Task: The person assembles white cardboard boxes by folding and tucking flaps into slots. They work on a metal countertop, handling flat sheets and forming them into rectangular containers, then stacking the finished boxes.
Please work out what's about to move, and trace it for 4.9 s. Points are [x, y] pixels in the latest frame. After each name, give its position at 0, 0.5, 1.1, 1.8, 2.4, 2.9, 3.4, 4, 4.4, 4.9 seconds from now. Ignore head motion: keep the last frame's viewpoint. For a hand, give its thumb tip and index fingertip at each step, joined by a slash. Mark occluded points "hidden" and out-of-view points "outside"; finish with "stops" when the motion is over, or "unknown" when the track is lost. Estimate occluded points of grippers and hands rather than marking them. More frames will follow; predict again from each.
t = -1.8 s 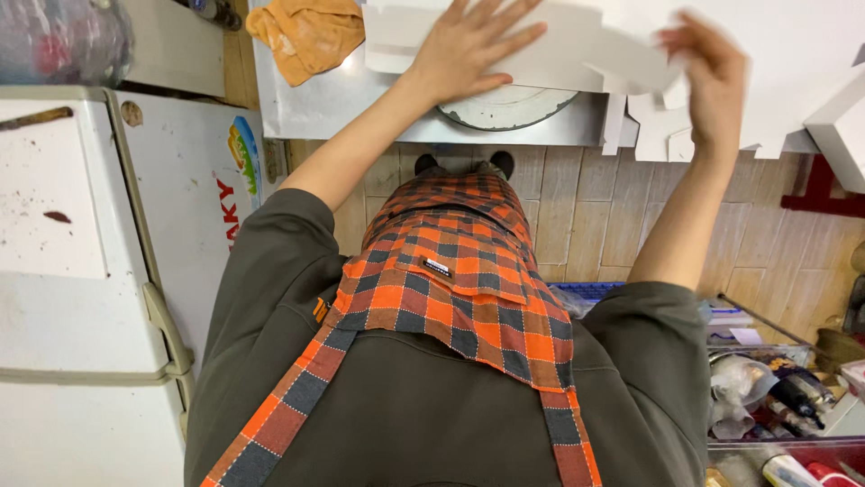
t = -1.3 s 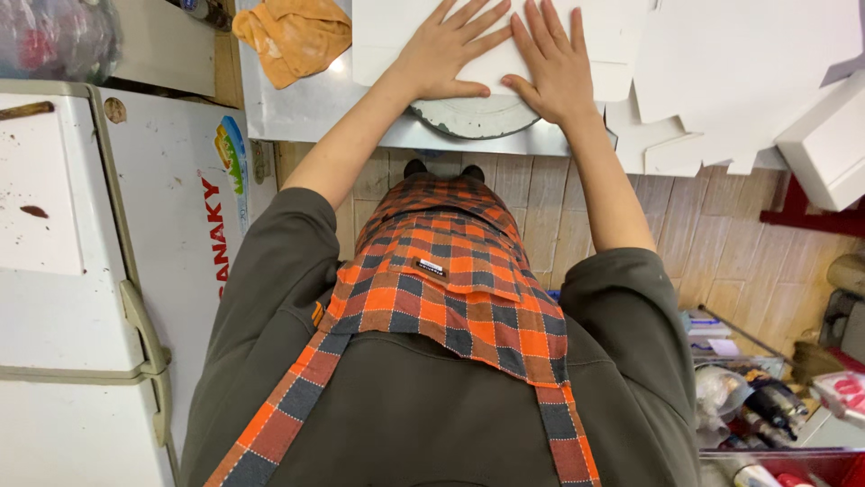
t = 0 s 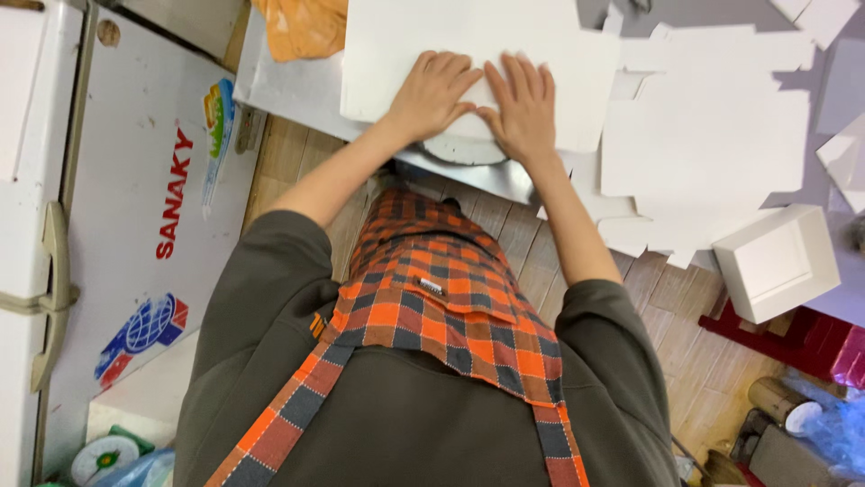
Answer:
white cardboard box blank: [480, 68] [485, 37] [510, 71] [465, 99] [486, 95] [484, 114] [495, 107] [493, 77] [485, 73] [480, 75]
round cake turntable: [462, 146] [462, 146] [482, 99] [521, 6] [451, 175] [451, 175] [451, 175] [451, 175] [451, 175] [519, 155]
left hand: [472, 112]/[472, 77] [449, 90]/[449, 39] [458, 8]/outside [421, 177]/[456, 126] [436, 110]/[451, 96] [439, 161]/[448, 132] [462, 98]/[473, 65] [452, 80]/[447, 31] [431, 93]/[427, 43] [496, 160]/[494, 105]
right hand: [474, 108]/[493, 65] [482, 113]/[484, 74] [452, 90]/[440, 68] [477, 88]/[480, 43] [485, 176]/[488, 138] [486, 168]/[482, 152] [491, 124]/[494, 84] [475, 119]/[503, 67] [474, 120]/[494, 63] [502, 101]/[507, 53]

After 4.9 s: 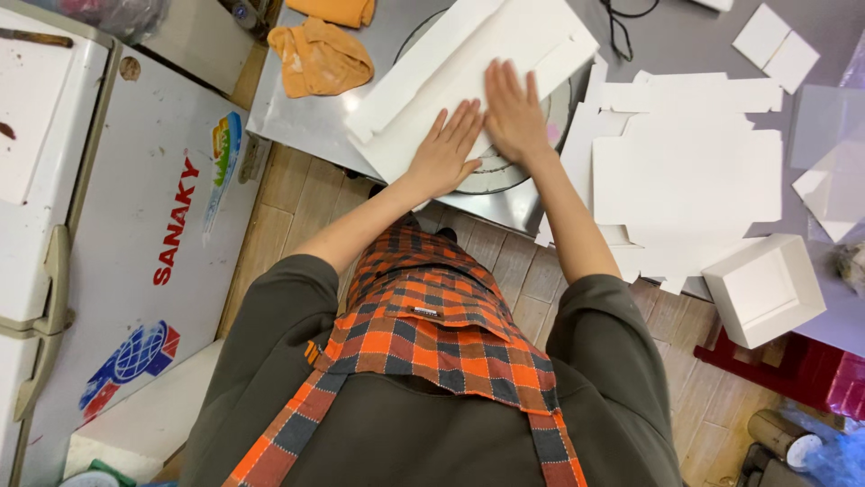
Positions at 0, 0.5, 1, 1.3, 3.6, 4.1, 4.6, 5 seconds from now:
white cardboard box blank: [466, 88] [481, 113] [524, 139] [530, 150] [518, 156] [482, 159] [491, 147] [489, 142]
round cake turntable: [500, 142] [579, 87] hidden hidden [460, 188] stops
left hand: [481, 165]/[479, 115] [490, 198]/[488, 146] [463, 202]/[487, 158] [461, 179]/[478, 167] unknown
right hand: [487, 112]/[491, 71] [518, 142]/[498, 129] [613, 173]/[595, 149] [576, 210]/[572, 186] [505, 164]/[512, 116] [493, 234]/[486, 152] [507, 235]/[486, 184] [534, 198]/[517, 182]

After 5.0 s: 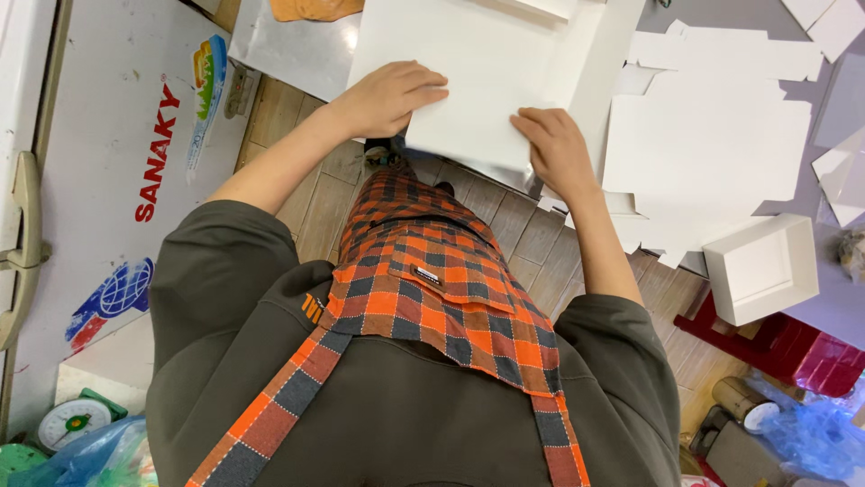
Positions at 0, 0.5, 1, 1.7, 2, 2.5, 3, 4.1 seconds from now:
white cardboard box blank: [489, 70] [495, 47] [492, 55] [487, 61] [482, 53] [473, 34] [496, 59] [483, 64]
round cake turntable: [452, 114] [452, 114] [452, 114] [452, 114] [452, 114] [452, 114] [476, 23] [588, 31]
left hand: [416, 110]/[445, 94] [459, 64]/[470, 4] [469, 98]/[474, 79] [473, 65]/[475, 15] [500, 61]/[494, 8] [440, 35]/outside [472, 77]/[465, 52] [392, 95]/[421, 75]
right hand: [534, 139]/[517, 120] [509, 86]/[535, 28] [499, 110]/[505, 90] [485, 75]/[513, 18] [484, 64]/[508, 12] [470, 63]/[500, 11] [555, 38]/[561, 26] [587, 91]/[561, 66]

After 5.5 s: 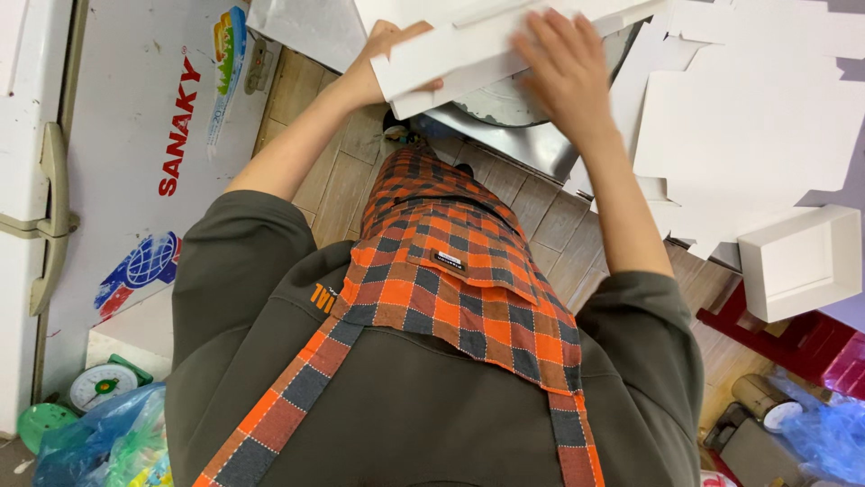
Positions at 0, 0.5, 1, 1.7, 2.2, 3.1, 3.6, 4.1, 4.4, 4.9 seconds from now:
white cardboard box blank: [493, 38] [476, 41] [490, 61] [488, 72] [497, 74] [498, 75] [500, 75] [504, 72] [501, 73] [496, 68]
round cake turntable: [511, 99] [529, 97] hidden hidden [399, 13] stops
right hand: [544, 73]/[536, 40] [539, 65]/[538, 70] [564, 79]/[551, 74] [499, 159]/[523, 118] [541, 84]/[537, 61] [528, 74]/[523, 45] [530, 79]/[513, 65] [527, 89]/[519, 69] [516, 93]/[518, 85] [513, 93]/[517, 91]

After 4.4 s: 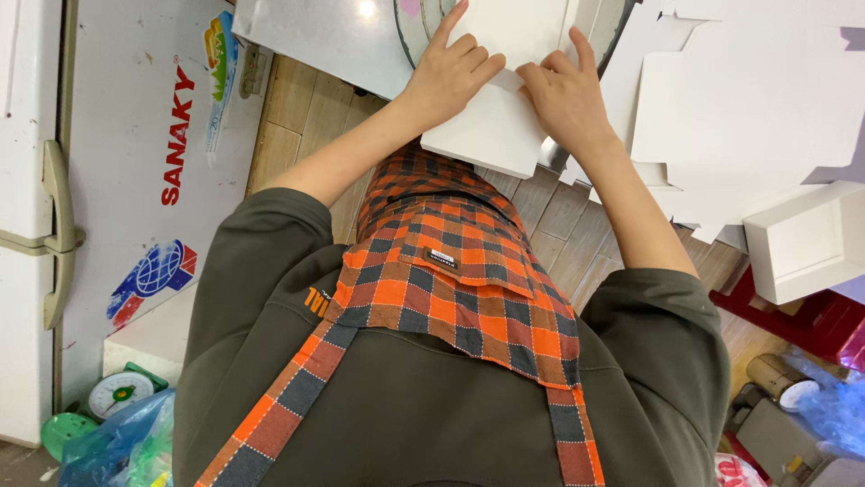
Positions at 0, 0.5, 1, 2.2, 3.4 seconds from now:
white cardboard box blank: [511, 65] [505, 60] [524, 59] [501, 48] [464, 66]
left hand: [475, 64]/[495, 58] [430, 100]/[421, 89] [444, 55]/[459, 64] [574, 116]/[598, 68] [546, 21]/[559, 6]
right hand: [528, 84]/[529, 75] [525, 85]/[528, 82] [600, 81]/[629, 58] [619, 71]/[628, 42] [538, 78]/[589, 18]

